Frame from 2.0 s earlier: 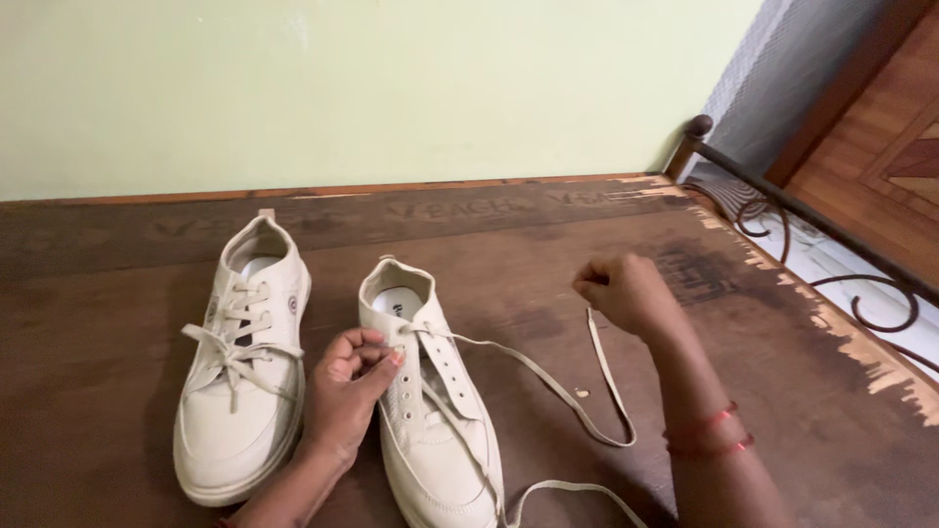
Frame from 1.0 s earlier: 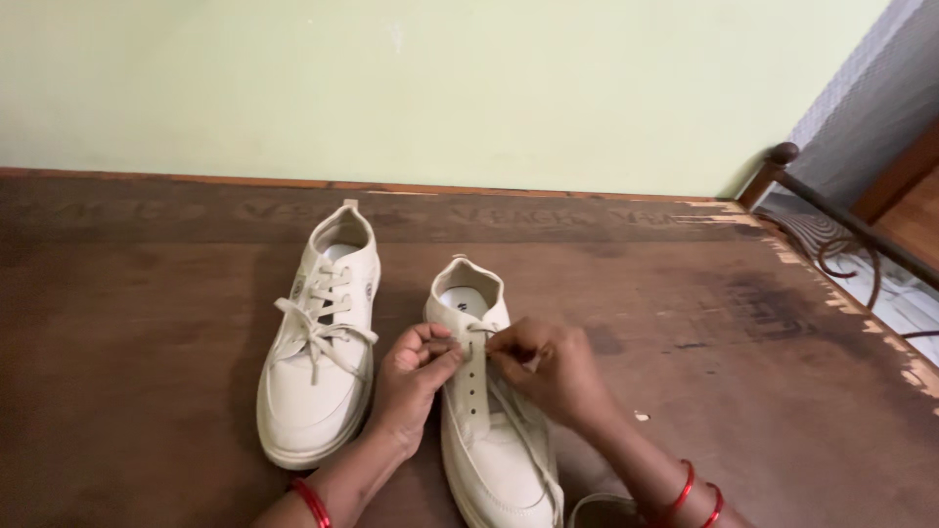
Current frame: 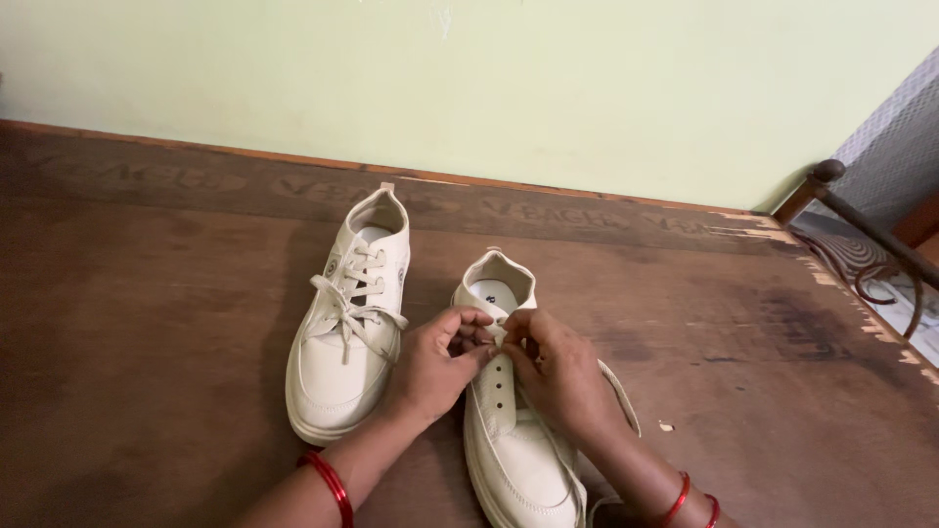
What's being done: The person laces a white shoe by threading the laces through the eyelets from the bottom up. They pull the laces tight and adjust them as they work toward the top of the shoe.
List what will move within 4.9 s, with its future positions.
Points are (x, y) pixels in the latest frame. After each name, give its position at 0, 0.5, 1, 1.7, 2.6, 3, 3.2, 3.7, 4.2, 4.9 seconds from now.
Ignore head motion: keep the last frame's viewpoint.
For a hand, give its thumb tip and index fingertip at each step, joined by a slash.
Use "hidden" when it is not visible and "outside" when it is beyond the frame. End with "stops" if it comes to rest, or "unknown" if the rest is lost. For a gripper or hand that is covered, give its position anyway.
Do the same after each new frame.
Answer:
loose white shoelace: (502, 337) (510, 343) (547, 345) (516, 340) (518, 338) (525, 346) (514, 340) stops
left hand: (492, 351)/(492, 326) (466, 316)/(463, 303) (343, 288)/(358, 266) (490, 355)/(481, 351) (491, 364)/(476, 347) (477, 380)/(472, 371) (467, 384)/(460, 379) (494, 364)/(478, 360) (475, 373)/(457, 369) (461, 370)/(468, 361)
right hand: (508, 348)/(514, 331) (524, 369)/(519, 329) (569, 340)/(562, 328) (534, 376)/(539, 365) (668, 518)/(654, 513) (586, 372)/(566, 365) (577, 361)/(560, 340) (547, 356)/(534, 339) (551, 346)/(539, 327) (548, 337)/(538, 334)

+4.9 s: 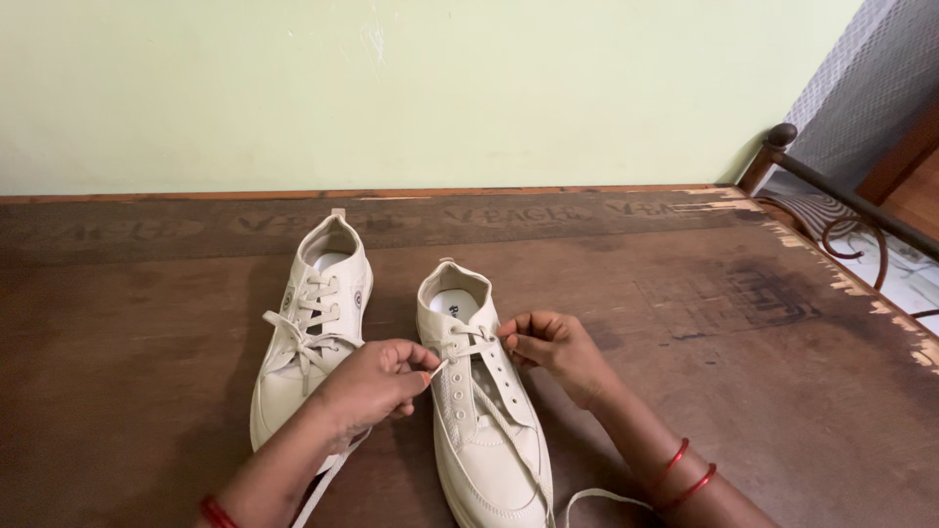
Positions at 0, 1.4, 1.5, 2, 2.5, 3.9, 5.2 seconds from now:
left hand: (426, 382)/(434, 373) (443, 389)/(433, 396) (444, 379)/(442, 390) (441, 374)/(446, 386) (448, 366)/(442, 389) (443, 379)/(436, 401) (473, 312)/(475, 309)
right hand: (511, 337)/(501, 336) (487, 350)/(486, 345) (486, 358)/(485, 351) (478, 401)/(479, 387) (494, 403)/(503, 392) (517, 403)/(519, 397) (524, 387)/(522, 387)

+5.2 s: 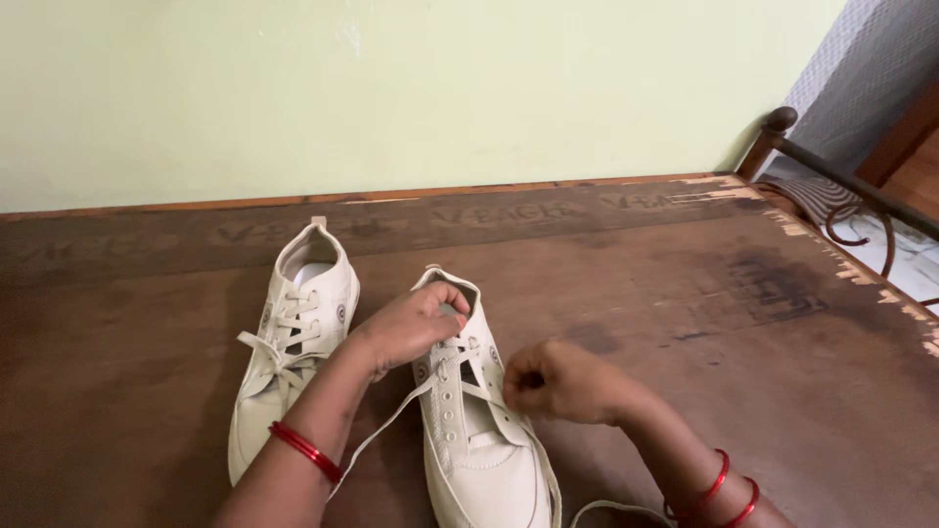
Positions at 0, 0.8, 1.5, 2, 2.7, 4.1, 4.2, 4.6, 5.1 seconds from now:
loose white shoelace: (462, 356) (463, 362) (459, 368) (459, 362) (468, 364) (464, 376) (466, 375) (470, 374) (513, 373)
left hand: (463, 325)/(465, 321) (467, 336)/(474, 324) (436, 389)/(409, 398) (427, 397)/(417, 407) (464, 337)/(458, 337) (478, 351)/(466, 332) (480, 350)/(468, 332) (479, 354)/(467, 333) (531, 368)/(540, 344)
right hand: (519, 405)/(517, 405) (479, 392)/(489, 383) (476, 408)/(482, 399) (487, 398)/(486, 388) (500, 400)/(493, 388) (594, 348)/(597, 349) (595, 351)/(590, 350) (680, 319)/(677, 318) (534, 359)/(535, 355)

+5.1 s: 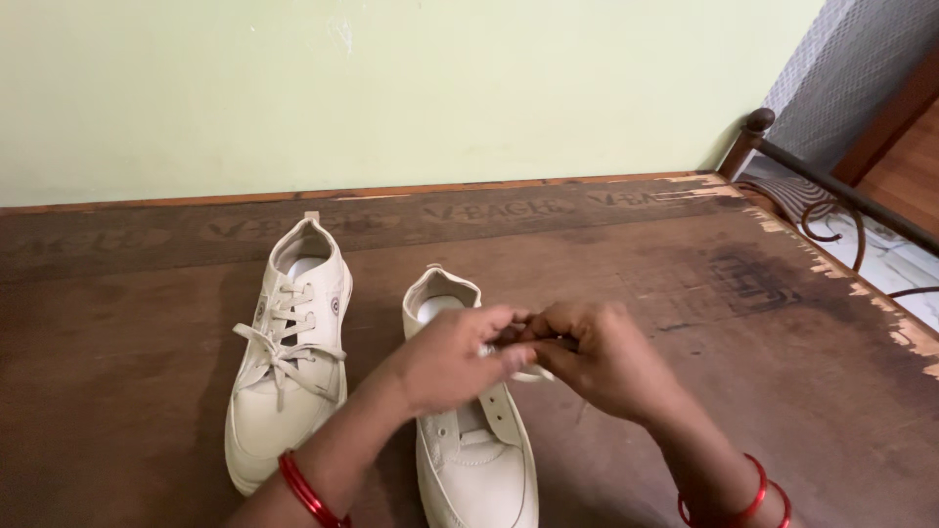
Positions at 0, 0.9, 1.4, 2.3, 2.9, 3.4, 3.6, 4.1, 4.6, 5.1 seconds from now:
white sneaker, partly laced: (467, 406) (467, 406) (467, 406) (436, 409) (434, 415) (428, 418) (429, 419) (430, 416) (458, 403) (466, 399)
loose white shoelace: (506, 364) (498, 362) (476, 390) (451, 363) (450, 361) (458, 358) (460, 356) (463, 360) (459, 356) (464, 351)
left hand: (525, 358)/(533, 336) (551, 355)/(555, 350) (517, 350)/(516, 351) (451, 386)/(442, 391) (450, 382)/(444, 379) (453, 376)/(453, 375) (456, 378)/(449, 374) (438, 366)/(435, 366) (438, 361)/(439, 337) (443, 358)/(442, 322)
right hand: (527, 350)/(528, 346) (545, 349)/(549, 332) (526, 350)/(530, 330) (483, 395)/(470, 374) (494, 395)/(477, 377) (485, 363)/(480, 364) (483, 361)/(482, 368) (705, 230)/(708, 245) (500, 359)/(492, 339) (575, 349)/(578, 346)

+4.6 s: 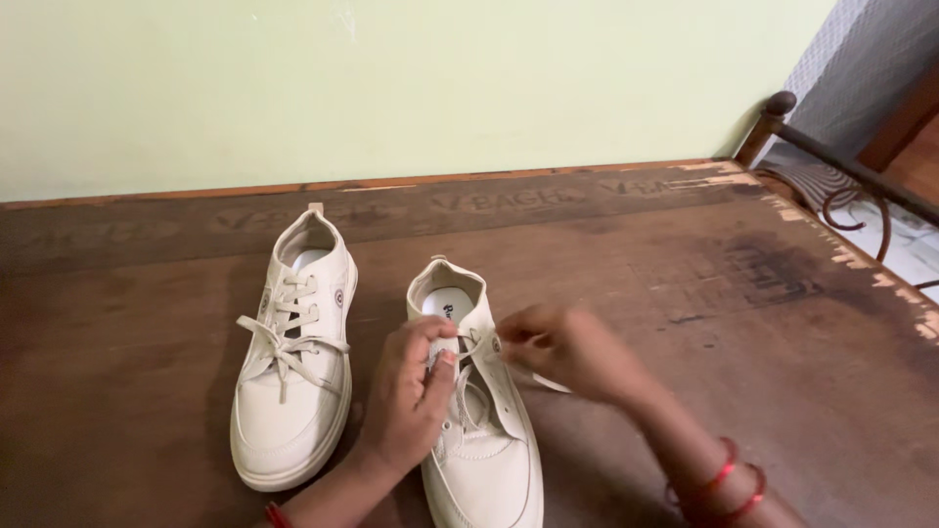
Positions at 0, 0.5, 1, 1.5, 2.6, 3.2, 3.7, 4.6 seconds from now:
left hand: (450, 354)/(451, 329) (455, 351)/(454, 314) (487, 328)/(466, 329) (478, 316)/(458, 332) (486, 334)/(486, 327) (483, 327)/(479, 326) (482, 341)/(475, 335) (480, 342)/(475, 337)
right hand: (513, 352)/(505, 331) (591, 342)/(594, 339) (522, 354)/(517, 339) (531, 357)/(536, 346) (528, 374)/(525, 368) (517, 364)/(520, 357) (592, 343)/(579, 329) (879, 243)/(849, 248)

